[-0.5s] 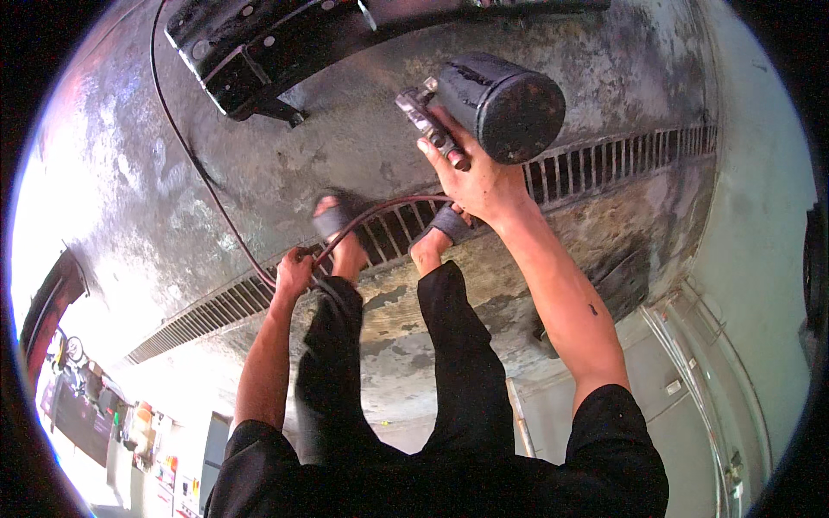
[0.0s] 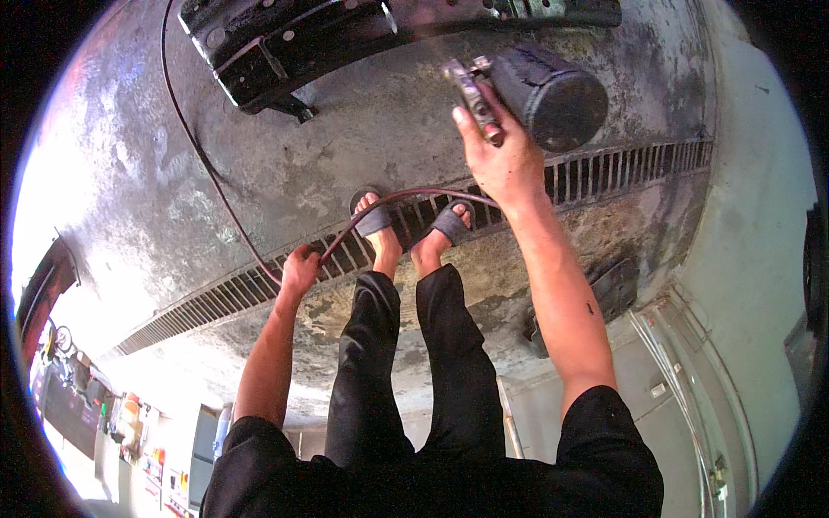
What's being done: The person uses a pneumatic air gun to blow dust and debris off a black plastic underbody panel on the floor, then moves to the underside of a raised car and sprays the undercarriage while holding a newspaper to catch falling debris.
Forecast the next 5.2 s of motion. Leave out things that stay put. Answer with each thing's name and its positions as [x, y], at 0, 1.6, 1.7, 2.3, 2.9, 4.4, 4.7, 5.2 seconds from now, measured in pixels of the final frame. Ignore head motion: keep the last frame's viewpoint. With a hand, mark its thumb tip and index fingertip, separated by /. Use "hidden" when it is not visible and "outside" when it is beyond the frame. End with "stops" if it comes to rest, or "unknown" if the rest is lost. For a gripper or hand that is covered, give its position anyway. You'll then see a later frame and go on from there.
spray gun with black cup: [531, 98] [637, 132] [638, 130] [572, 114] [637, 111] [679, 87] [697, 86] [649, 79]
red air hose: [319, 260] [410, 251] [411, 251] [379, 258] [407, 238] [446, 216] [455, 212] [412, 245]
left hand: [315, 255]/[313, 251] [405, 245]/[401, 240] [406, 244]/[403, 240] [377, 251]/[371, 248] [406, 229]/[396, 228] [449, 205]/[434, 198] [460, 199]/[447, 191] [414, 234]/[401, 226]
right hand: [457, 120]/[475, 97] [594, 129]/[600, 118] [595, 126]/[602, 115] [534, 128]/[543, 101] [602, 108]/[609, 96] [649, 84]/[651, 74] [664, 80]/[665, 71] [611, 86]/[611, 65]

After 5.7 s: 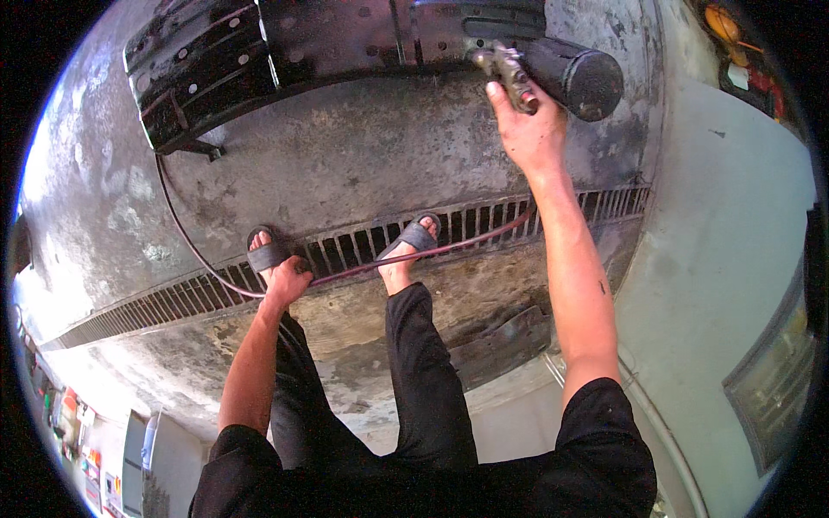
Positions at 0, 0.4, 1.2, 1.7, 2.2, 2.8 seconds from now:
spray gun with black cup: [552, 78] [528, 92] [509, 120] [548, 99] [537, 178] [441, 213]
red air hose: [303, 284] [300, 286] [264, 272] [285, 271] [270, 279] [316, 346]
left hand: [306, 274]/[299, 263] [302, 277]/[295, 264] [267, 256]/[263, 240] [288, 275]/[282, 259] [284, 254]/[281, 229] [448, 288]/[502, 264]
right hand: [489, 87]/[501, 68] [468, 113]/[477, 91] [437, 134]/[454, 110] [482, 101]/[499, 89] [473, 188]/[497, 157] [365, 257]/[379, 216]

